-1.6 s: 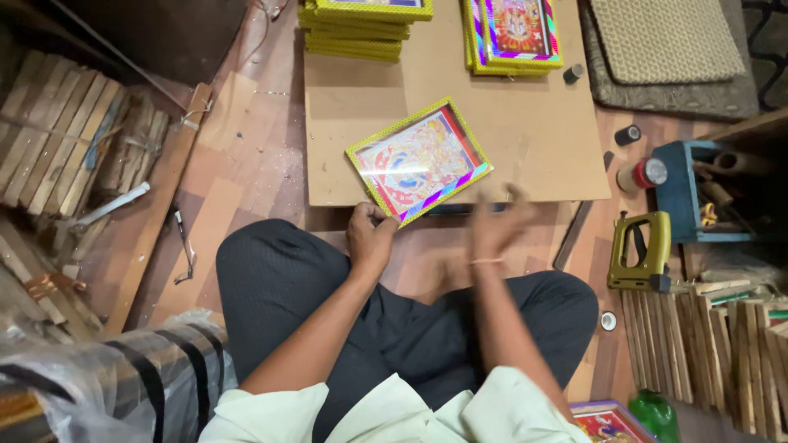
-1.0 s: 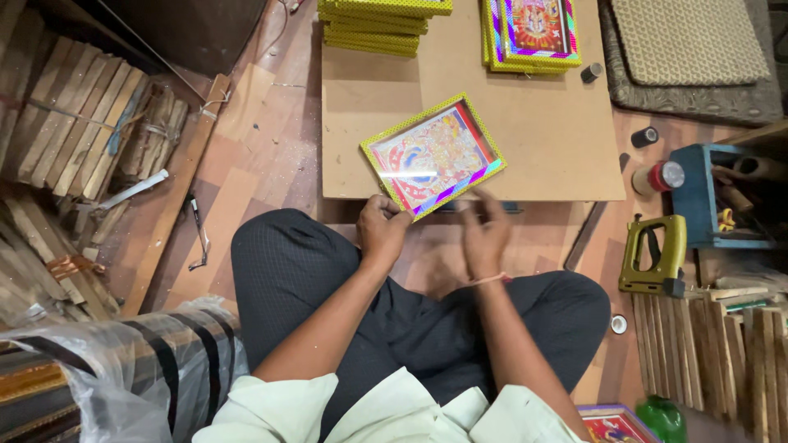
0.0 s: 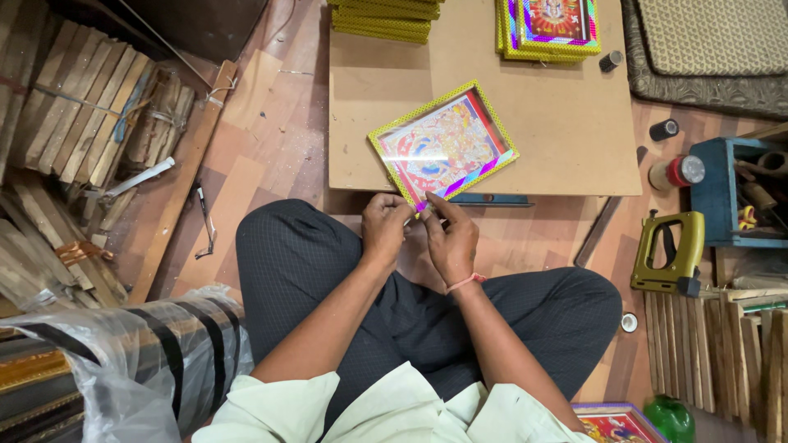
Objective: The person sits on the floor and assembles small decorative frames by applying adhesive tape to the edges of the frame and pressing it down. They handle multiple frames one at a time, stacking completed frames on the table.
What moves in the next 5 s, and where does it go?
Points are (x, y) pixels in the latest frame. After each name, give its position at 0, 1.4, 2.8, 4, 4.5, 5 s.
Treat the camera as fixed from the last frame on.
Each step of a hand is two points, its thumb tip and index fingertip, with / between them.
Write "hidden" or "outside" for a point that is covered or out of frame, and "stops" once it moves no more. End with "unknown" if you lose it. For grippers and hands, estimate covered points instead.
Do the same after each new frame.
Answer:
yellow picture frame with shiny striped tape border: (443, 148) (426, 142) stops
small roll of shiny pink tape: (409, 219) (414, 239) (409, 217) (394, 214) (395, 214) hidden
left hand: (411, 206)/(407, 205) (415, 223)/(411, 205) (431, 217)/(411, 223) (415, 210)/(398, 208) stops
right hand: (425, 212)/(429, 194) (481, 166)/(486, 153) (467, 204)/(469, 200) (489, 185)/(489, 186) (487, 183)/(495, 179) (491, 181)/(494, 178)

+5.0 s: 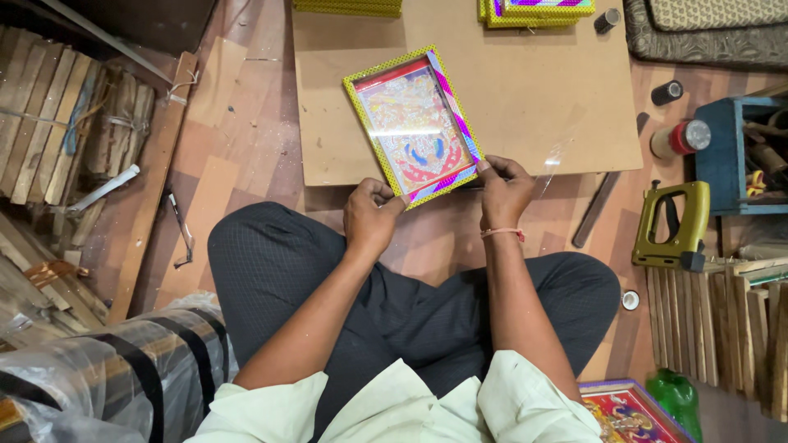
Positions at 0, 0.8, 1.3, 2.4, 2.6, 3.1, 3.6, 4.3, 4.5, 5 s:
small roll of shiny pink tape: hidden hidden hidden (402, 210) (402, 212) (400, 212) (375, 169) (370, 218) (394, 233) (408, 219)
left hand: (406, 198)/(390, 198) (408, 195)/(391, 194) (410, 190)/(391, 189) (406, 193)/(403, 196) (405, 194)/(404, 195) (403, 191)/(403, 195) (371, 135)/(370, 138) (371, 186)/(373, 191) (396, 213)/(388, 193) (420, 230)/(407, 179)
right hand: (482, 162)/(486, 158) (438, 176)/(499, 166) (541, 156)/(559, 168) (422, 207)/(424, 184) (423, 207)/(424, 185) (422, 206)/(425, 185) (527, 174)/(540, 160) (485, 148)/(489, 132) (487, 129)/(497, 112) (434, 213)/(423, 207)

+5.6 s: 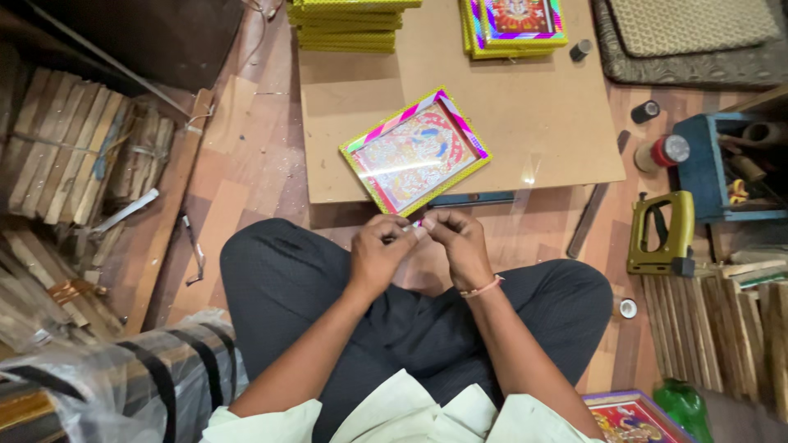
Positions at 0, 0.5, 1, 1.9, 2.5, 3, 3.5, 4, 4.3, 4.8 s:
small roll of shiny pink tape: (410, 228) (380, 219) (376, 226) (375, 227) hidden hidden hidden hidden hidden (394, 230)
left hand: (416, 235)/(405, 237) (398, 214)/(379, 233) (396, 219)/(379, 220) (396, 218)/(381, 218) (399, 219)/(385, 217) (398, 220)/(383, 218) (399, 215)/(385, 217) (402, 210)/(385, 211) (405, 212)/(391, 212) (397, 214)/(395, 215)
right hand: (428, 223)/(425, 221) (490, 157)/(488, 159) (489, 160)/(491, 161) (487, 158)/(503, 150) (494, 153)/(497, 152) (494, 153)/(497, 153) (403, 212)/(455, 186) (526, 179)/(544, 179) (456, 204)/(465, 181) (414, 219)/(413, 199)

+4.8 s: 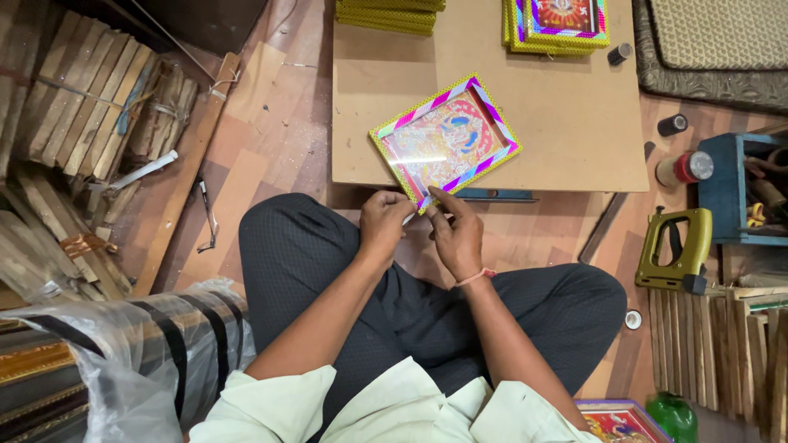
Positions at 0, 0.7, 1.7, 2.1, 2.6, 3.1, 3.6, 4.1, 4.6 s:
yellow picture frame with shiny striped tape border: (445, 144) (445, 143) (431, 141) stops
small roll of shiny pink tape: (408, 218) (406, 219) (386, 214) (412, 230) (426, 228) (427, 228) (428, 220) (404, 211) (400, 215)
left hand: (412, 202)/(410, 203) (408, 197)/(410, 199) (387, 187)/(383, 189) (430, 225)/(418, 198) (445, 238)/(435, 188) (446, 237)/(437, 189) (439, 231)/(425, 234) (422, 209)/(404, 216) (421, 209)/(405, 208)
right hand: (429, 208)/(430, 188) (429, 209)/(431, 188) (461, 189)/(469, 172) (501, 167)/(507, 155) (451, 224)/(435, 212) (447, 225)/(442, 224) (446, 221)/(440, 222) (494, 176)/(493, 178) (493, 182)/(492, 183)

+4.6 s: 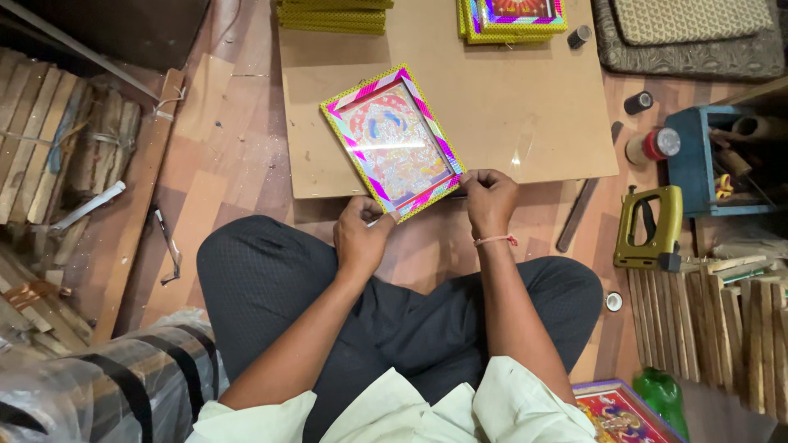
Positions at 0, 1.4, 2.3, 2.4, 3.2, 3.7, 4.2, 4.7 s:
left hand: (395, 214)/(379, 213) (393, 215)/(379, 214) (396, 211)/(374, 204) (397, 209)/(376, 203) (395, 203)/(377, 196) (391, 204)/(385, 199) stops
right hand: (466, 178)/(466, 178) (463, 174)/(467, 167) (455, 164)/(471, 164) (426, 185)/(488, 170) (503, 180)/(525, 165) (409, 218)/(412, 193) stops

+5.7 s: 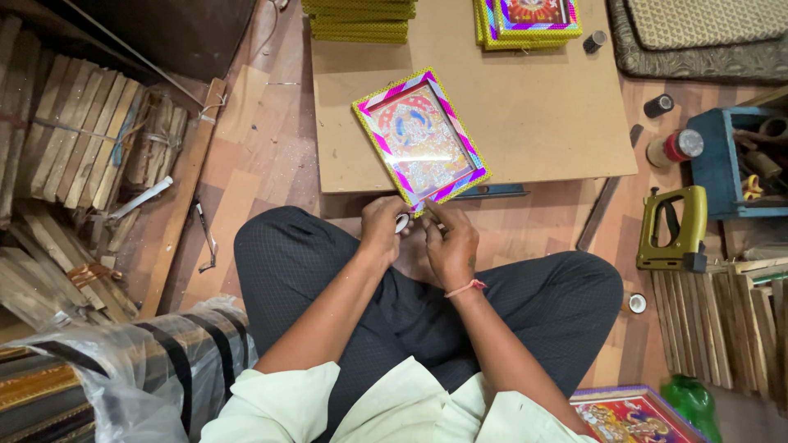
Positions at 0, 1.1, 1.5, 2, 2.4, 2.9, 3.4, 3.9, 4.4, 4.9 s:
yellow picture frame with shiny striped tape border: (421, 141) (430, 145) (477, 154) (480, 199) (475, 168) (536, 30) outside stops
small roll of shiny pink tape: (403, 223) (413, 226) (369, 185) (394, 230) (393, 217) (401, 220) (420, 230) (406, 206) (369, 193) (372, 181)
plain yellow picture frame: outside outside outside outside outside outside outside outside (429, 165) (425, 141)
left hand: (408, 198)/(411, 198) (425, 202)/(427, 213) (367, 159)/(370, 157) (425, 210)/(423, 216) (417, 191)/(416, 200) (412, 190)/(419, 203) (432, 200)/(436, 214) (404, 178)/(409, 181) (359, 172)/(347, 161) (372, 141)/(344, 132)
right hand: (428, 220)/(428, 199) (444, 187)/(443, 186) (539, 189)/(531, 175) (529, 140)/(516, 144) (477, 222)/(478, 205) (559, 65)/(548, 65) (544, 42)/(542, 48) (442, 15)/(438, 19) (502, 163)/(495, 165) (452, 195)/(464, 176)

